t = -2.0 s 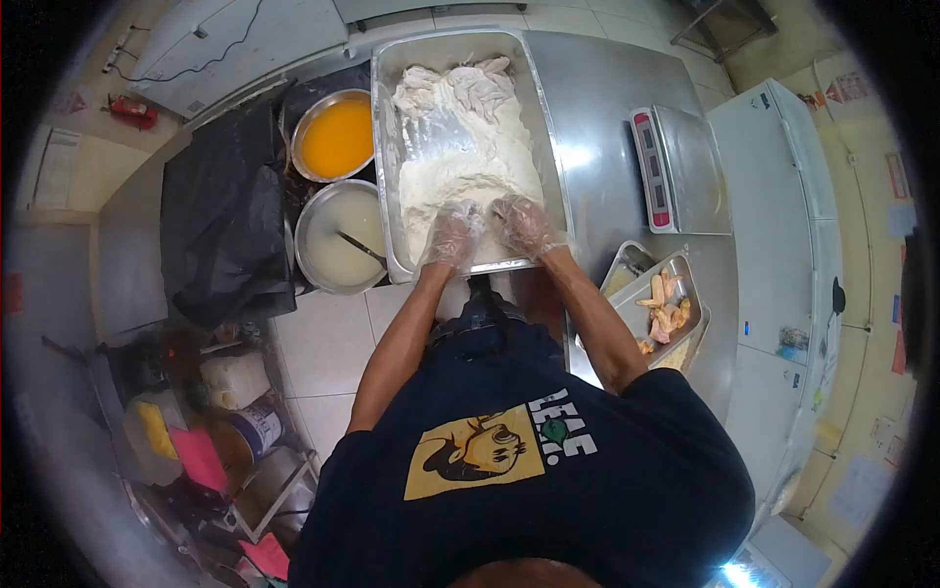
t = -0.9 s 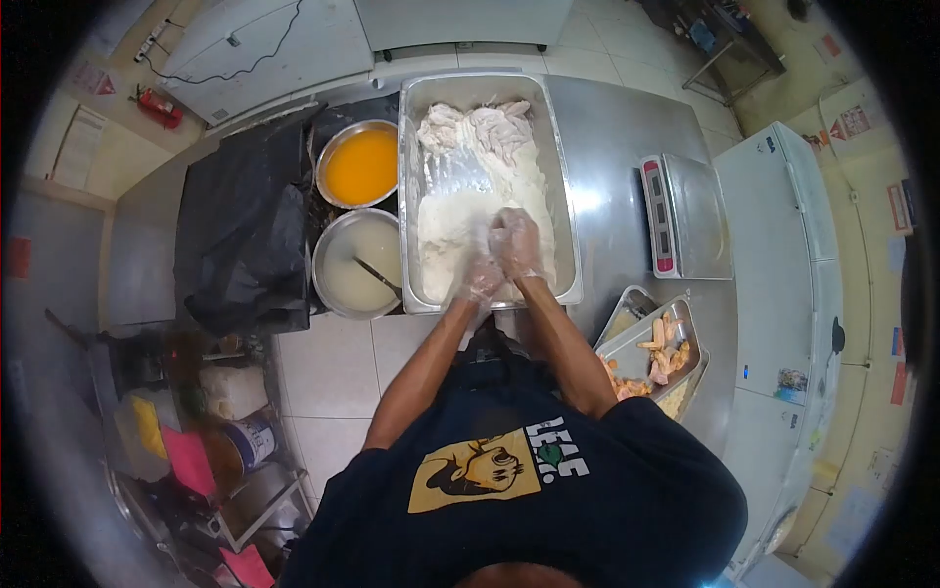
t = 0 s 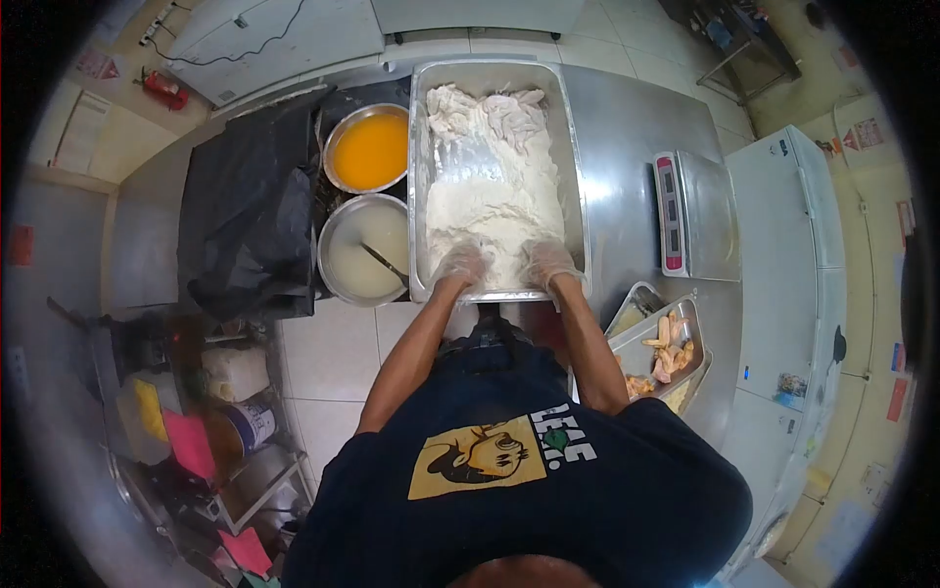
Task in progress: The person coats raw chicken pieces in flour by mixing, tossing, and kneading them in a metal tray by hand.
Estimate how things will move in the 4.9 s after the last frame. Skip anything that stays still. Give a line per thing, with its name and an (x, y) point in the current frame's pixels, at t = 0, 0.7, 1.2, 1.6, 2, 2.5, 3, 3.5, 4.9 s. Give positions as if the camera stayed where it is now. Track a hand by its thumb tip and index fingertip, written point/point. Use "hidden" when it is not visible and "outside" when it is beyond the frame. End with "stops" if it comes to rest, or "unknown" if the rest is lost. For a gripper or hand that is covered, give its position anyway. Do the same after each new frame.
flour-coated chicken piece: hidden hidden (501, 235) (508, 223) (508, 215) (508, 216) hidden hidden (499, 240)
left hand: (492, 259)/(478, 248) (467, 251)/(464, 245) (496, 239)/(491, 217) (518, 235)/(505, 205) (528, 242)/(496, 195) (518, 246)/(495, 204) (481, 267)/(472, 253) (482, 267)/(475, 261) (512, 247)/(504, 232)
right hand: (523, 268)/(529, 260) (538, 257)/(536, 255) (507, 243)/(506, 231) (512, 221)/(515, 217) (510, 212)/(512, 214) (510, 221)/(512, 220) (518, 219)/(524, 208) (509, 261)/(508, 243) (504, 252)/(505, 237)

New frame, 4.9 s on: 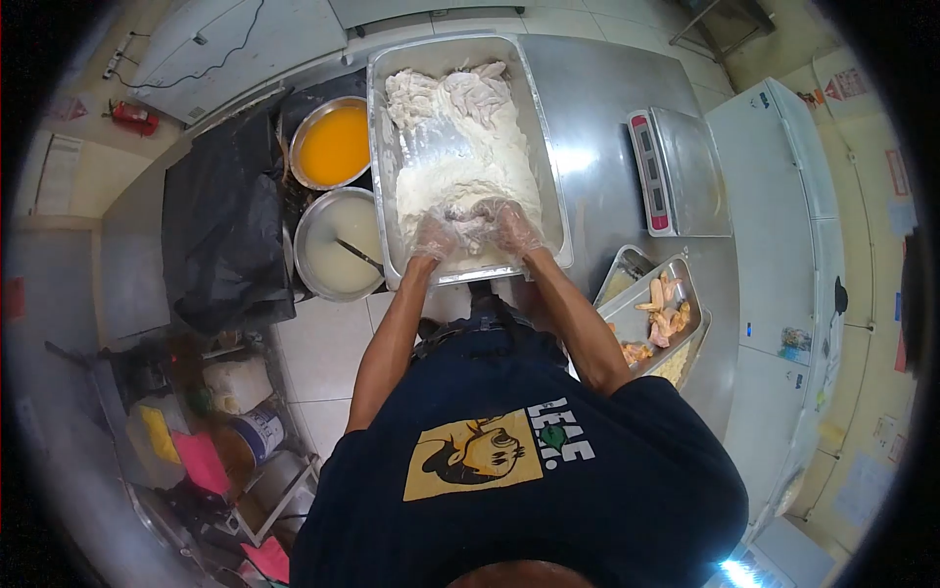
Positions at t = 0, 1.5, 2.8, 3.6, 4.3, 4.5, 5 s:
flour-coated chicken piece: (470, 218) (430, 80) hidden hidden hidden hidden hidden
raw chicken piece: hidden hidden (475, 124) (467, 146) (470, 167) (464, 186) (386, 156)
left hand: (484, 222)/(474, 208) (462, 219)/(404, 178) (457, 116)/(446, 115) (457, 134)/(459, 133) (447, 165)/(453, 154) (446, 188)/(451, 180) (454, 230)/(459, 217)
right hand: (477, 229)/(476, 214) (425, 84)/(425, 82) (489, 104)/(491, 98) (478, 126)/(482, 123) (460, 165)/(454, 144) (457, 180)/(456, 172) (385, 143)/(377, 138)

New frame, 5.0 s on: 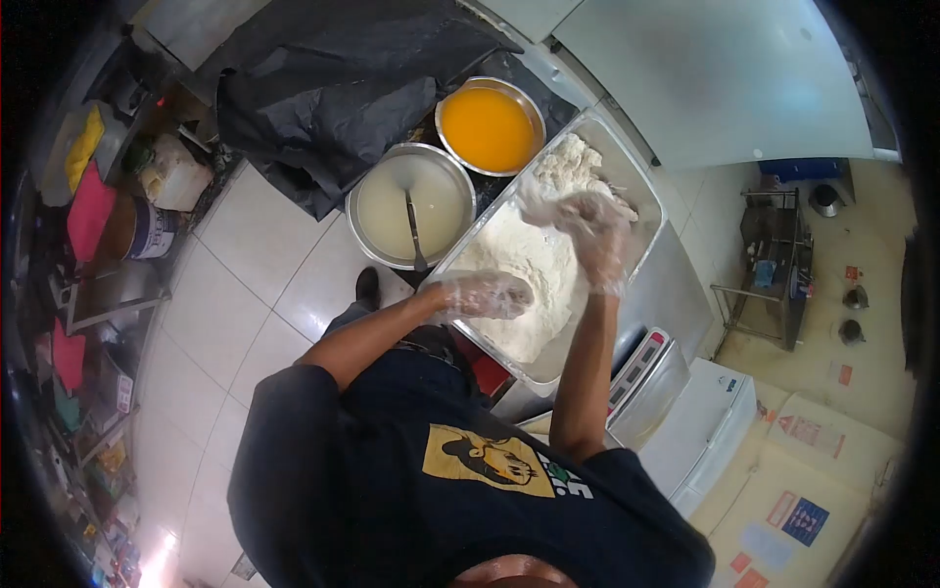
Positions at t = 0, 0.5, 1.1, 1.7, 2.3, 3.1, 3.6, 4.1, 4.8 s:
raw chicken piece: (540, 209) (420, 179) (430, 196) (515, 291) stops
raw chicken piece: hidden hidden hidden hidden (593, 222) (589, 237) (584, 254) (433, 182) (410, 186)
left hand: (520, 313)/(526, 302) (489, 325)/(495, 314) (497, 323)/(508, 309) (521, 336)/(534, 322) (594, 214)/(596, 208) (588, 234)/(595, 224) (539, 253)/(540, 236) (522, 273)/(535, 269) (521, 267)/(534, 266)
right hand: (567, 216)/(569, 206) (437, 174)/(443, 184) (450, 185)/(452, 182) (572, 282)/(574, 277) (600, 239)/(600, 237) (607, 253)/(616, 241) (599, 259)/(602, 252) (447, 171)/(449, 175) (430, 177)/(438, 180)

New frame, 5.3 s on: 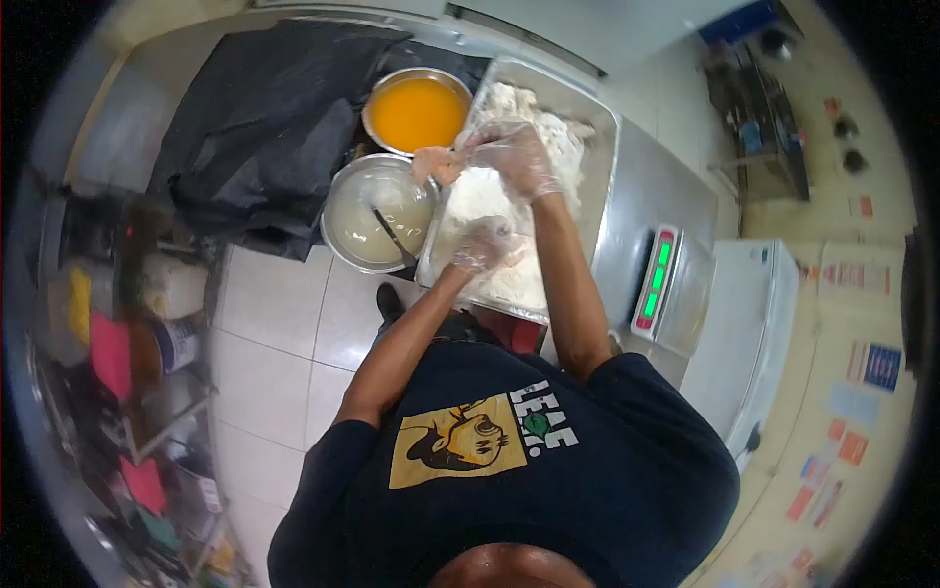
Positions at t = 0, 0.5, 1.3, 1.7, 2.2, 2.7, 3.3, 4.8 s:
raw chicken piece: (436, 165) (522, 253) stops
raw chicken piece: hidden hidden (553, 162) (542, 175) (500, 146) (394, 195) (386, 200) (539, 284)
left hand: (516, 235)/(503, 238) (524, 262)/(514, 257) (554, 151)/(548, 147) (555, 173)/(544, 167) (515, 212)/(504, 207) (510, 227)/(517, 222) (507, 231)/(509, 219) (508, 202)/(498, 202)
right hand: (474, 154)/(472, 148) (561, 175)/(565, 168) (572, 164)/(573, 164) (561, 174)/(562, 165) (534, 164)/(533, 151) (395, 179)/(401, 177) (398, 177)/(401, 169) (555, 132)/(556, 126)

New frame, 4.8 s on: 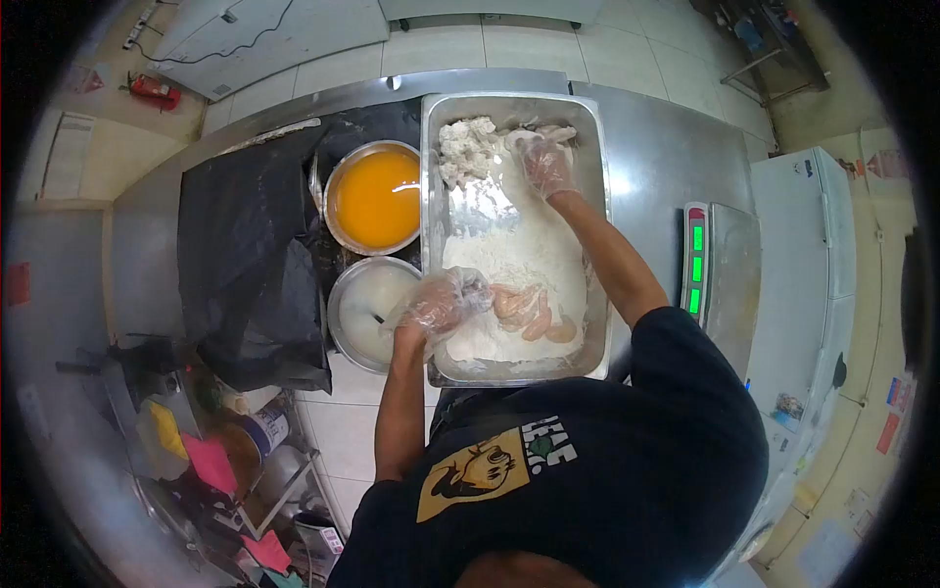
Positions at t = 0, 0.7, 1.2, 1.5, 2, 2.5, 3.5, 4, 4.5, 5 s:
raw chicken piece: hidden (547, 149) (546, 144) (549, 149) (534, 167) (384, 276) (374, 276) (471, 274) (476, 301) (476, 301)
left hand: (483, 295)/(474, 294) (491, 334)/(481, 329) (491, 358)/(484, 344) (483, 359)/(476, 349) (497, 368)/(487, 359) (519, 302)/(515, 290) (510, 328)/(508, 313) (506, 391)/(499, 378) (488, 361)/(483, 356) (490, 346)/(486, 341)
right hand: (527, 155)/(526, 147) (538, 145)/(547, 147) (542, 154)/(550, 154) (544, 146)/(548, 146) (543, 163)/(542, 160) (367, 276)/(368, 273) (358, 281)/(363, 277) (474, 299)/(470, 295) (557, 151)/(557, 152) (545, 148)/(550, 142)

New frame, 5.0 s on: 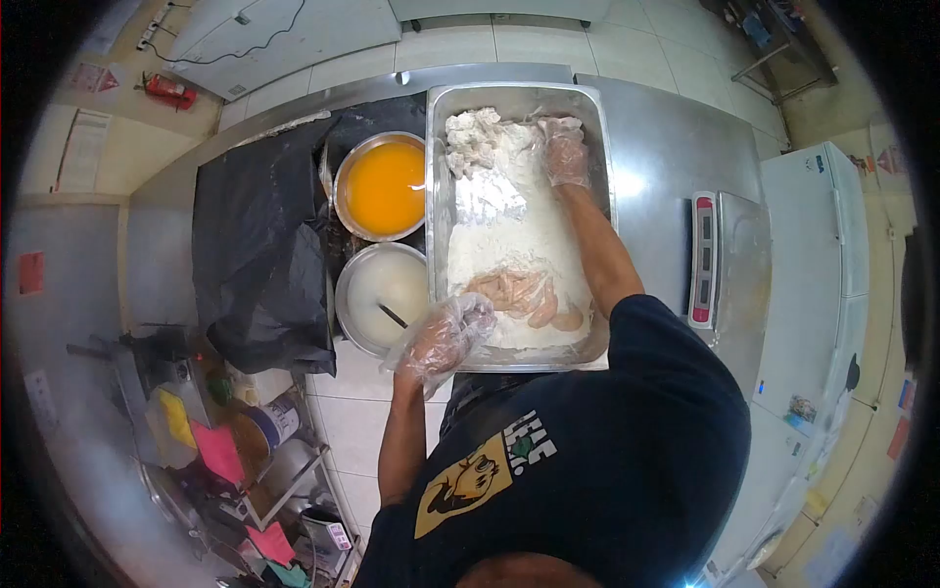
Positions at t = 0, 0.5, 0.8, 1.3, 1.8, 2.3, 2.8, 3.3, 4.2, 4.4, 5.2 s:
raw chicken piece: (552, 128) (540, 157) (444, 221) (376, 289) (363, 296) (362, 300) (362, 298) (364, 295) (361, 311) (371, 296) (435, 350)
left hand: (488, 320)/(485, 316) (484, 352)/(478, 343) (483, 367)/(477, 356) (451, 384)/(449, 374) (439, 390)/(436, 373) (431, 393)/(428, 385) (411, 407)/(409, 399) (404, 410)/(402, 397) (392, 411)/(397, 399) (401, 401)/(406, 392) (415, 388)/(419, 374)
right hand: (548, 136)/(553, 130) (545, 152)/(549, 143) (469, 200)/(464, 187) (377, 276)/(379, 266) (369, 290)/(362, 287) (361, 287)/(358, 282) (366, 279)/(363, 274) (365, 273)/(363, 270) (357, 292)/(373, 289) (374, 269)/(381, 267) (475, 335)/(465, 325)

